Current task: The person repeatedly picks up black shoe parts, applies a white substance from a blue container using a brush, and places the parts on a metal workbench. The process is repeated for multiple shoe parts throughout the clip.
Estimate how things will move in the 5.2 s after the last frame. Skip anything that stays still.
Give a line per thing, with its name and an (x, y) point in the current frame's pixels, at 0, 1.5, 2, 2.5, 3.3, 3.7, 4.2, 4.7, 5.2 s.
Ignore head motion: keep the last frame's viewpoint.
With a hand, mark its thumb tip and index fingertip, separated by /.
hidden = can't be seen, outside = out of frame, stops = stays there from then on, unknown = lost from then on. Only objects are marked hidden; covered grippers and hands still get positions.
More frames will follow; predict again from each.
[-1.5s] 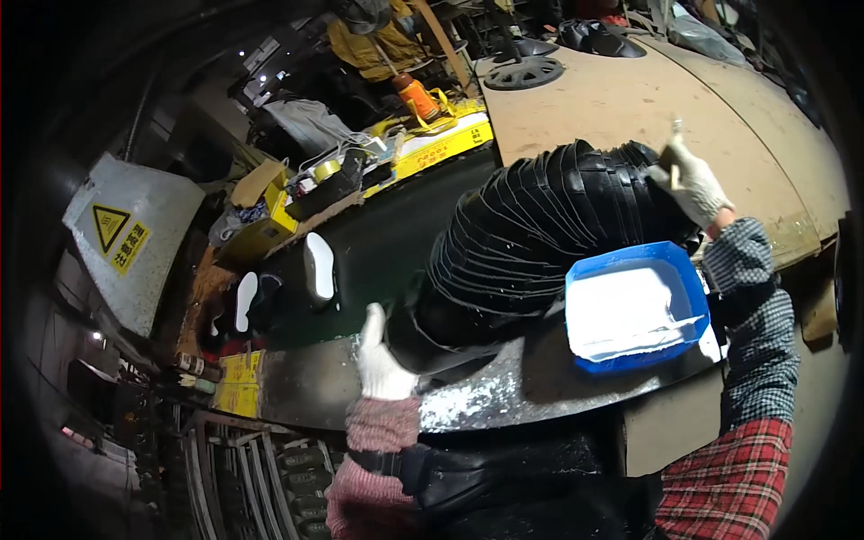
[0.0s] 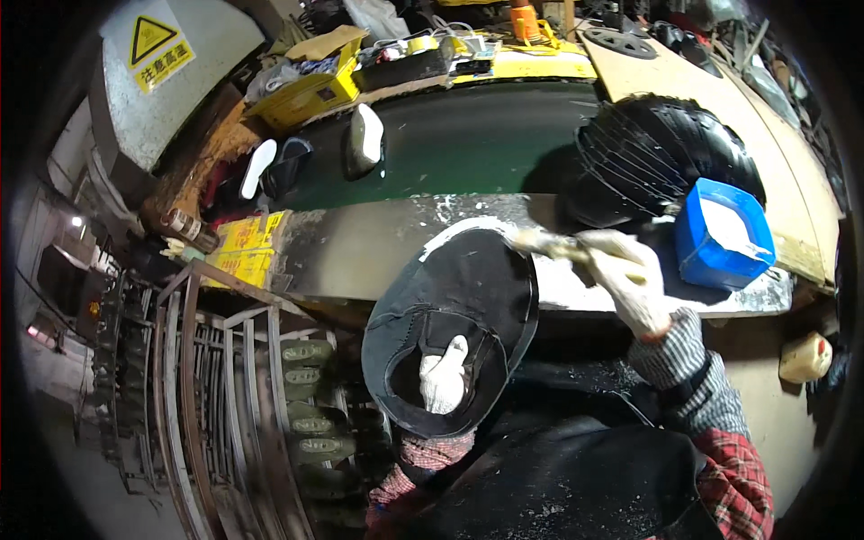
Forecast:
wooden-handled glue brush: (556, 247) (629, 299) (626, 237) (602, 314) (600, 336) (607, 294) (745, 231) (552, 306) (544, 220)
black shoe upper: (454, 317) (516, 297) (475, 308) (345, 142) stops
olive and white shoe sole: hidden hidden hidden hidden hidden (389, 380) (453, 315) (473, 330) (517, 336)
left hand: (463, 338)/(454, 316) (497, 344)/(480, 305) (454, 332)/(464, 338) (417, 182)/(433, 181) (322, 336)/(335, 351) (362, 432)/(394, 393) (463, 361)/(502, 329) (445, 360)/(504, 366) (459, 358)/(506, 354)
right hand: (589, 265)/(578, 255) (652, 311)/(645, 299) (650, 279)/(637, 251) (616, 336)/(617, 310) (618, 364)/(628, 342) (618, 318)/(619, 299) (743, 217)/(746, 223) (580, 305)/(566, 287) (552, 236)/(549, 233)

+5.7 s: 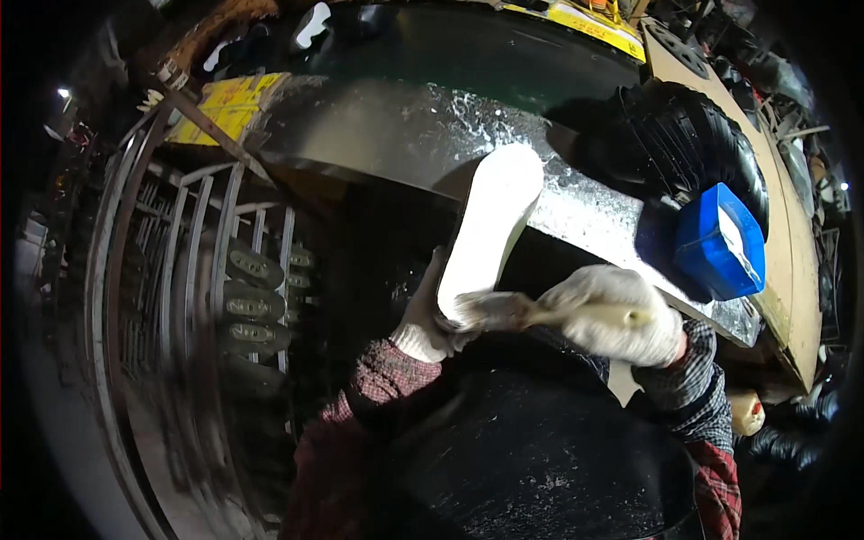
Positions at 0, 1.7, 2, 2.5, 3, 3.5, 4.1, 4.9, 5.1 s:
wooden-handled glue brush: (533, 313) (631, 231) (687, 260) (774, 248) (764, 277) (498, 104) (430, 265) (627, 189) (570, 276)
olive and white shoe sole: (489, 232) (380, 22) stops
black shoe upper: hidden (607, 156) (607, 156) (604, 155) (359, 196) (419, 207) (496, 170) (443, 177) (431, 176)
left hand: (430, 250)/(477, 252) (397, 89)/(412, 97) (587, 122)/(577, 141) (585, 118)/(572, 128) (305, 239)/(332, 227) (429, 213)/(426, 181) (482, 186)/(474, 179) (456, 183)/(466, 177) (447, 183)/(451, 175)
right hand: (567, 335)/(557, 313) (640, 266)/(641, 241) (698, 290)/(695, 272) (779, 270)/(778, 255) (773, 275)/(769, 283) (522, 132)/(521, 103) (450, 328)/(420, 268) (638, 231)/(627, 201) (581, 319)/(584, 277)

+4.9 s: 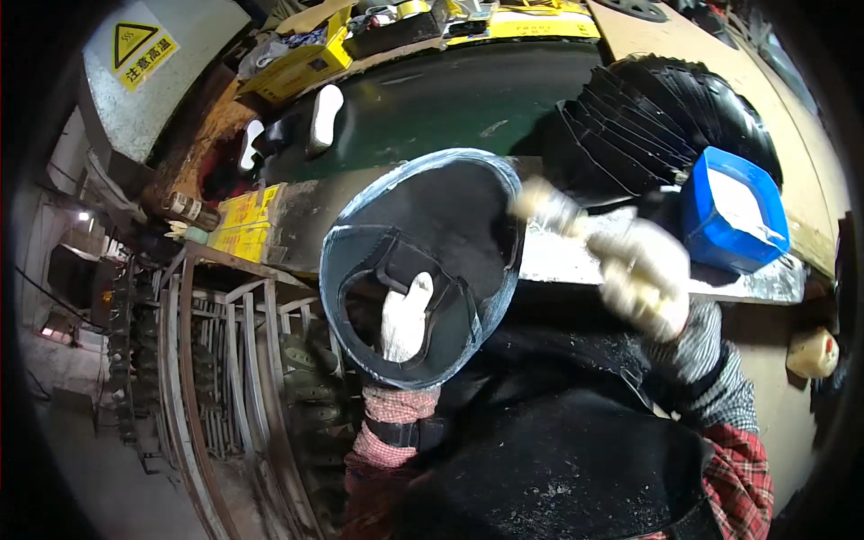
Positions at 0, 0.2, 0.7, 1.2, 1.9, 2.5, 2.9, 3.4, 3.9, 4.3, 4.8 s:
wooden-handled glue brush: (581, 227) (549, 329) (582, 291) (545, 310) (665, 226) (787, 219) (482, 269) (487, 187) (481, 387) (486, 393) (542, 206)
black shoe upper: (423, 263) (421, 254) (303, 142) stops
olive and white shoe sole: hidden hidden hidden hidden (358, 360) (460, 301) (454, 304) (468, 298) (450, 305) stops
left hand: (426, 275)/(439, 260) (426, 269)/(434, 255) (386, 153)/(399, 147) (306, 350)/(297, 367) (344, 418)/(383, 362) (409, 325)/(467, 322) (413, 336)/(459, 321) (425, 332)/(473, 324) (418, 328)/(470, 321) (426, 333)/(462, 317) (418, 337)/(470, 336)
right hand: (600, 270)/(586, 238) (569, 367)/(562, 328) (609, 314)/(605, 288) (572, 328)/(570, 308) (681, 255)/(682, 224) (802, 213)/(793, 209) (485, 290)/(477, 259) (474, 185)/(480, 176) (497, 404)/(487, 379) (510, 416)/(502, 393) (555, 216)/(547, 201)

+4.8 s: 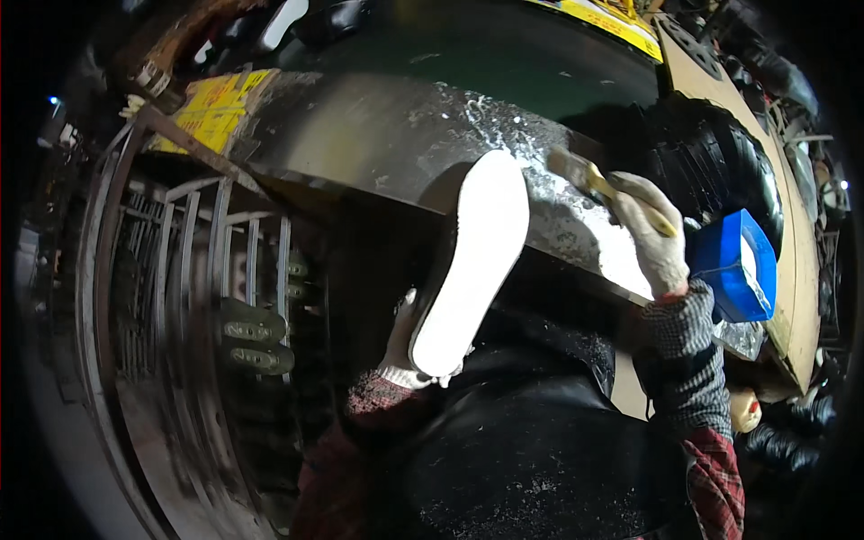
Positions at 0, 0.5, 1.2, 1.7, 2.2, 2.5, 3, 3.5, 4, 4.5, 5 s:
wooden-handled glue brush: (605, 189) (599, 271) (675, 293) (624, 247) (647, 246) (611, 252) (704, 257) (640, 237) (504, 290) (652, 340) (644, 293)
olive and white shoe sole: (470, 263) (384, 123) (362, 57) (347, 13) stops
black shoe upper: hidden (664, 186) (546, 21) (419, 136) (414, 151) (393, 191) (446, 274) (466, 268) (510, 228) (516, 234) (533, 255)
left hand: (399, 286)/(466, 298) (372, 125)/(411, 142) (504, 5)/outside (382, 129)/(367, 100) (364, 139)/(361, 114) (380, 222)/(366, 180) (439, 301)/(427, 269) (477, 299)/(482, 280) (507, 281)/(513, 273) (488, 226)/(493, 232) (495, 303)/(509, 253)
right hand: (616, 204)/(609, 186) (599, 326)/(606, 298) (671, 324)/(683, 300) (625, 255)/(623, 236) (649, 252)/(648, 235) (617, 261)/(615, 242) (707, 276)/(710, 251) (647, 260)/(645, 238) (528, 362)/(500, 289) (668, 362)/(659, 343) (645, 298)/(643, 283)

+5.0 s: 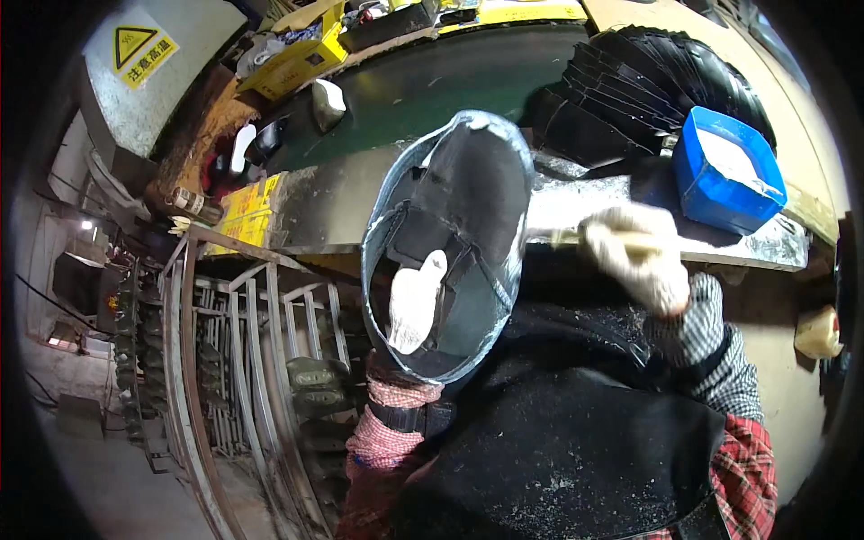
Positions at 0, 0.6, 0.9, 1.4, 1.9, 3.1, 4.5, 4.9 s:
wooden-handled glue brush: (587, 239) (599, 182) (565, 227) (592, 247) (552, 258) (771, 170) (502, 334) (558, 186)
black shoe upper: (448, 246) (452, 266) (420, 277) (313, 120) stops
olive and white shoe sole: hidden hidden hidden hidden hidden (475, 261) (469, 268) (461, 274)
left hand: (463, 297)/(445, 252) (440, 300)/(418, 271) (422, 288)/(435, 279) (386, 151)/(406, 145) (314, 360)/(308, 388) (426, 287)/(486, 288) (446, 298)/(476, 284) (433, 306)/(483, 306)
right hand: (587, 242)/(585, 230) (614, 189)/(609, 181) (577, 233)/(567, 214) (610, 267)/(609, 247) (584, 268)/(581, 255) (786, 162)/(779, 163) (532, 339)/(519, 322) (561, 182)/(561, 178)

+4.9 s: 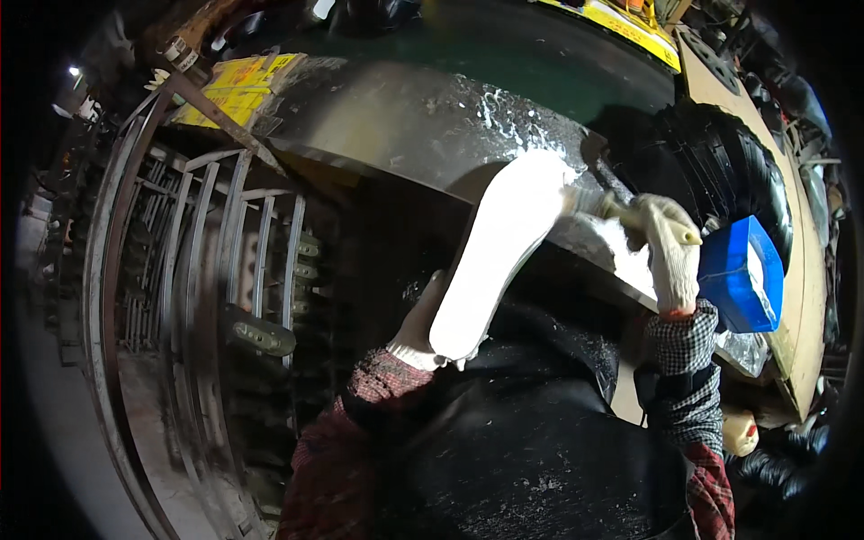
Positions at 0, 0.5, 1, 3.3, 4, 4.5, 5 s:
wooden-handled glue brush: (621, 212) (608, 180) (691, 269) (659, 208) (662, 323) (710, 239) (671, 299)
olive and white shoe sole: (497, 254) (491, 249) (422, 69) (397, 1) stops
black shoe upper: hidden hidden (672, 170) (472, 195) (544, 209) (578, 226) (630, 205)
left hand: (429, 269)/(484, 289) (416, 271)/(472, 281) (373, 104)/(400, 116) (454, 238)/(458, 217) (480, 212)/(464, 224) (490, 237)/(496, 199) (523, 245)/(520, 178)
right hand: (629, 212)/(625, 206) (603, 214)/(598, 186) (697, 298)/(703, 275) (683, 231)/(667, 212) (670, 344)/(668, 317) (711, 263)/(712, 243) (678, 330)/(673, 306)

